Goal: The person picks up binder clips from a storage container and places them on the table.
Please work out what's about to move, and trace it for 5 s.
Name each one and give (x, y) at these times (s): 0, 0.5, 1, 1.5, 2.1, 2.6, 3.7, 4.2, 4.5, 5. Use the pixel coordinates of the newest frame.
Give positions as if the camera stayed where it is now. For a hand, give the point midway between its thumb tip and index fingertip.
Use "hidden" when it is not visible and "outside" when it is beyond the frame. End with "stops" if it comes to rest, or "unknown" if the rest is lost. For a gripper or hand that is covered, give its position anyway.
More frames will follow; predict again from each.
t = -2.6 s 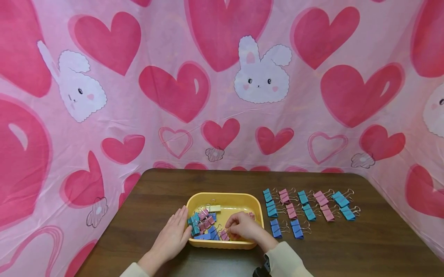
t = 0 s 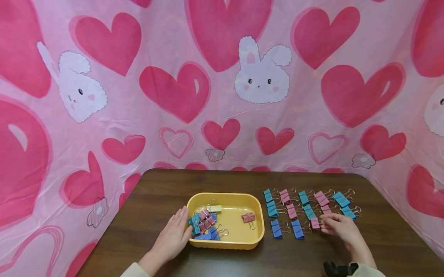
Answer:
large pink binder clip: (248, 218) (248, 218) (248, 218) (248, 218) (248, 218) (248, 218) (246, 218) (245, 218) (243, 219) (235, 224)
right hand: (323, 223) (322, 225) (326, 215) (314, 198) (278, 198) (257, 207) (243, 218) (243, 221) (242, 224) (235, 227)

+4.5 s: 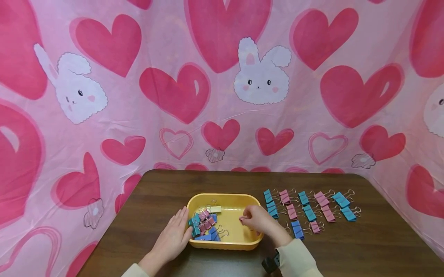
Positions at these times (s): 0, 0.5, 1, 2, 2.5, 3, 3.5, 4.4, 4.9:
large pink binder clip: (243, 220) (235, 225) (233, 225) (239, 213) (257, 200) (277, 195) (302, 200) (331, 221) (330, 227)
right hand: (242, 225) (235, 228) (234, 226) (246, 207) (265, 195) (288, 189) (313, 195) (342, 216) (340, 222)

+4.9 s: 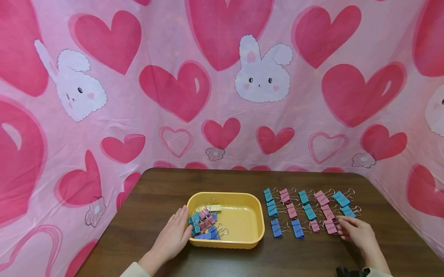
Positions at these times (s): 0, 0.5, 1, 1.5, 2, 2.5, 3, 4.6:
right hand: (340, 221) (346, 214) (327, 196) (290, 190) (251, 197) (228, 212) (221, 222) (225, 222)

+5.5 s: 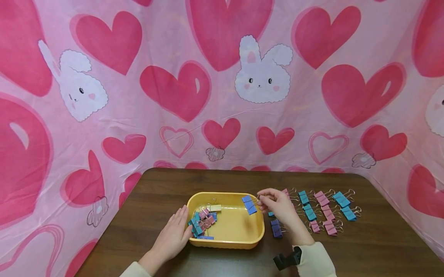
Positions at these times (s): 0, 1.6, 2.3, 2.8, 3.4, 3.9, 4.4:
blue binder clip: (250, 205) (334, 212) (350, 227) (349, 229) stops
right hand: (259, 198) (350, 206) (367, 221) (365, 223) (366, 210) (331, 187) (286, 180)

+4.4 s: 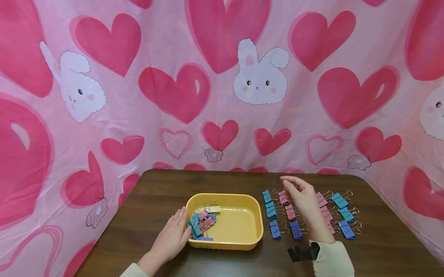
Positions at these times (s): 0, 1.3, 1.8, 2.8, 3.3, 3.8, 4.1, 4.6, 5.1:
teal binder clip: (195, 230) (195, 230) (195, 230) (195, 230) (196, 230) (201, 226) (207, 219) (221, 207) (242, 201)
right hand: (284, 181) (219, 205) (209, 216) (194, 228) (198, 229) (205, 222) (210, 216) (228, 207) (251, 198)

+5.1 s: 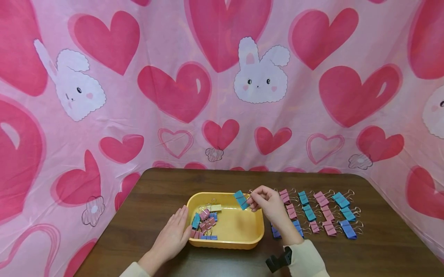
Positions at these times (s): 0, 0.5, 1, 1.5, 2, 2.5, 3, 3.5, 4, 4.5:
teal binder clip: (242, 200) (266, 192) (299, 189) (327, 195) (355, 204) (368, 219) (369, 230) stops
right hand: (252, 197) (278, 188) (315, 189) (344, 196) (372, 205) (388, 219) (389, 227) (394, 224) (373, 191) (323, 175)

